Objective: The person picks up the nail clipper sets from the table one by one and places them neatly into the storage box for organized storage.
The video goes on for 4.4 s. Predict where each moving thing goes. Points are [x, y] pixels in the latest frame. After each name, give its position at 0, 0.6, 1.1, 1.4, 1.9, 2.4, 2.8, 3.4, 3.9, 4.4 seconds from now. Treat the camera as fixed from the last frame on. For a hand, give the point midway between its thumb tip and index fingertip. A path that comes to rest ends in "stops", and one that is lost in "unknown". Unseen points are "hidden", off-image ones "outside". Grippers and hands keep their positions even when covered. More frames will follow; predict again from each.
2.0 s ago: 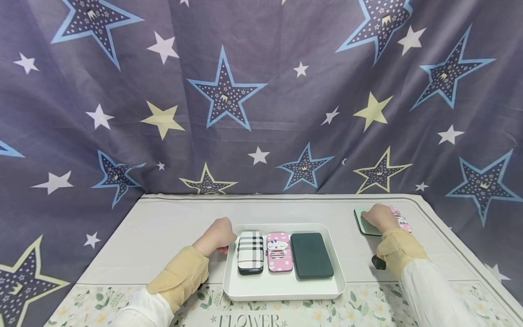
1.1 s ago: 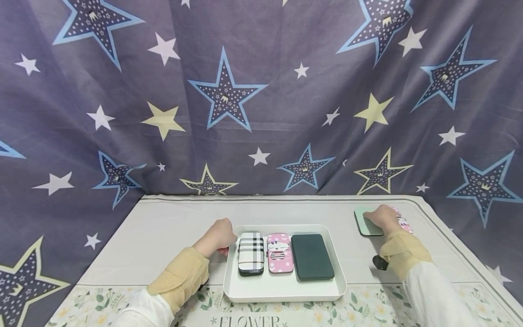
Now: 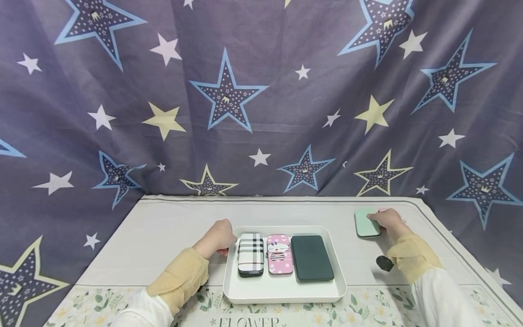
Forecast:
mint green nail clipper case: [367, 223] [366, 221] [362, 212] [361, 204] [360, 193] [356, 189] [346, 188] [326, 190] [308, 201] [289, 220]
right hand: [365, 217] [361, 216] [358, 205] [356, 197] [355, 186] [350, 182] [341, 178] [320, 182] [303, 192] [284, 210]

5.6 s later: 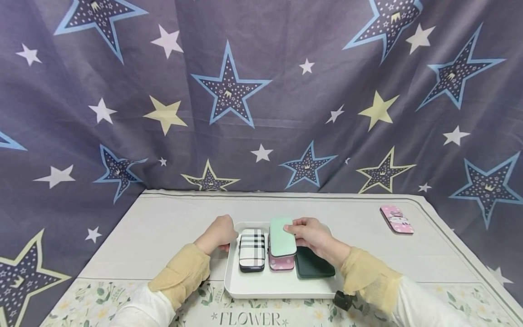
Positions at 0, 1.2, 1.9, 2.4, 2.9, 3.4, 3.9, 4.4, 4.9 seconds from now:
mint green nail clipper case: [283, 237] [279, 245] stops
right hand: [280, 226] [275, 232] [278, 231] [278, 232] [278, 233] [279, 236] [279, 237] [279, 233] [281, 223]

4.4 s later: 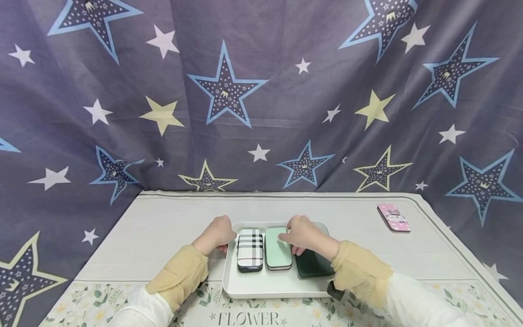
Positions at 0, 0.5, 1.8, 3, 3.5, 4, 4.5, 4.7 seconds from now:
right hand: [277, 233] [279, 222] [307, 181] [357, 167] [369, 172] [380, 181] [384, 193] [384, 196]

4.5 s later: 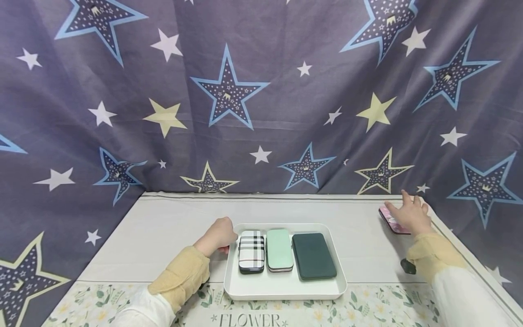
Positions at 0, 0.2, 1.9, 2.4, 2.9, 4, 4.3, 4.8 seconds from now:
pink cartoon nail clipper case: [394, 220] [394, 220] hidden hidden hidden [393, 215] [392, 211] [388, 201]

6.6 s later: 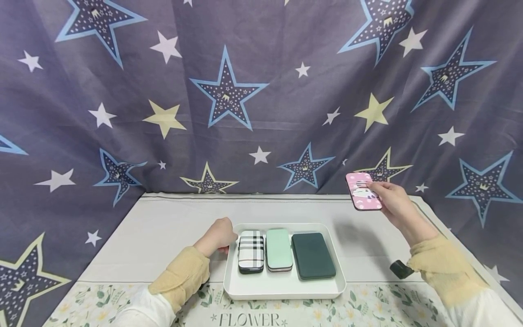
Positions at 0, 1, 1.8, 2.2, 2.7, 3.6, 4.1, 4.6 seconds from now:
pink cartoon nail clipper case: [364, 191] [343, 209] [330, 227] [322, 235] [315, 242] [311, 246] stops
right hand: [359, 184] [338, 201] [327, 217] [318, 224] [311, 229] [307, 233] [311, 230] [309, 234]

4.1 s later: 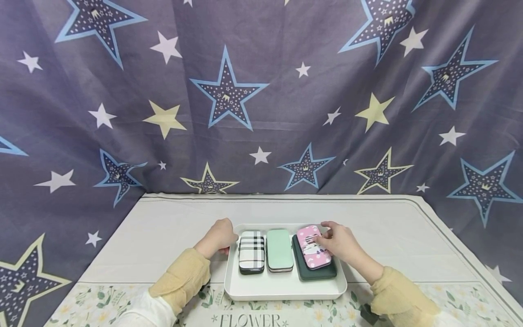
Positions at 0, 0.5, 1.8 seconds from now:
right hand: [311, 230] [310, 234] [311, 247]

